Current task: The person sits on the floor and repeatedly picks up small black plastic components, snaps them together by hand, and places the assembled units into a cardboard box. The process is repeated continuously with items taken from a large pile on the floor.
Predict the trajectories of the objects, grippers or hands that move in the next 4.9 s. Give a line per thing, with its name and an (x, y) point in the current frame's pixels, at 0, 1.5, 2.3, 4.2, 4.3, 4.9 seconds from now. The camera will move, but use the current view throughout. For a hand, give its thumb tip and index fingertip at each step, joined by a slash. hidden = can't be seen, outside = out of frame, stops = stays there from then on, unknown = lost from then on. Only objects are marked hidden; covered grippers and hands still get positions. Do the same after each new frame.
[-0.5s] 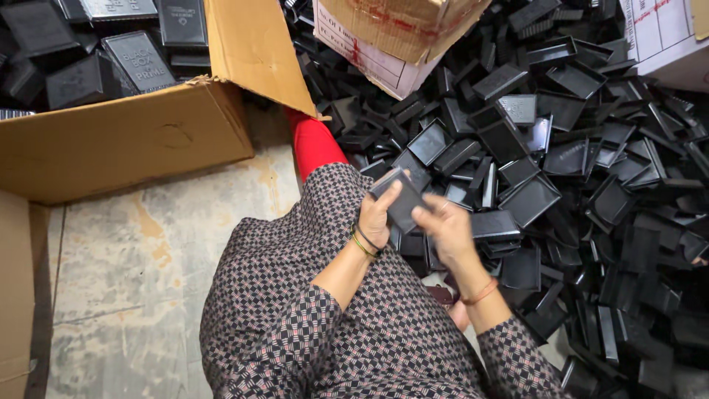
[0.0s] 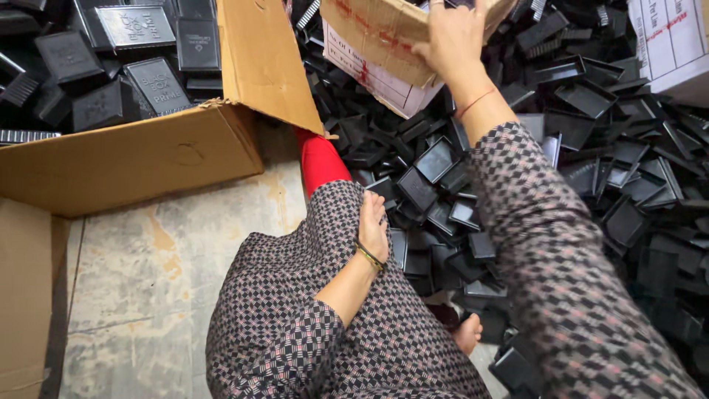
cardboard box with red tape print and white label: (401, 50) (382, 137) stops
black plastic case: hidden (384, 290) (406, 274) hidden hidden hidden
left hand: (364, 193)/(374, 191) (366, 278)/(379, 237) (402, 246)/(399, 248) outside outside outside
right hand: (405, 43)/(432, 4) (385, 320)/(384, 294) (414, 245)/(420, 228) (479, 130)/(477, 127) (464, 197)/(466, 192) (470, 260)/(480, 255)

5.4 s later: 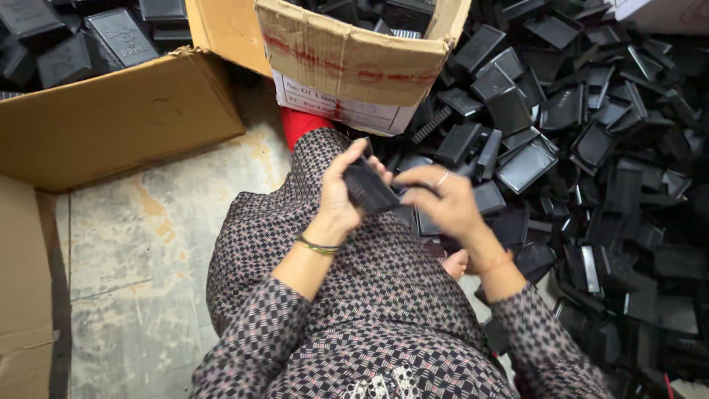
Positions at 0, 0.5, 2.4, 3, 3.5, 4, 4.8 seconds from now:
black plastic case half: (369, 186) (372, 221) hidden hidden hidden hidden hidden
black plastic case half: hidden hidden hidden (410, 170) (390, 190) (393, 201) (379, 192)
black plastic case half: hidden hidden hidden hidden hidden (437, 153) (388, 188)
left hand: (355, 147)/(368, 142) (379, 176)/(381, 181) (362, 140)/(383, 145) (399, 166)/(396, 167) (395, 167)/(388, 152) (382, 152)/(409, 168) (354, 152)/(395, 162)
right hand: (402, 199)/(403, 184) (423, 176)/(429, 164) (463, 4)/outside (416, 175)/(419, 155) (409, 183)/(415, 173) (431, 179)/(449, 141) (389, 225)/(395, 184)

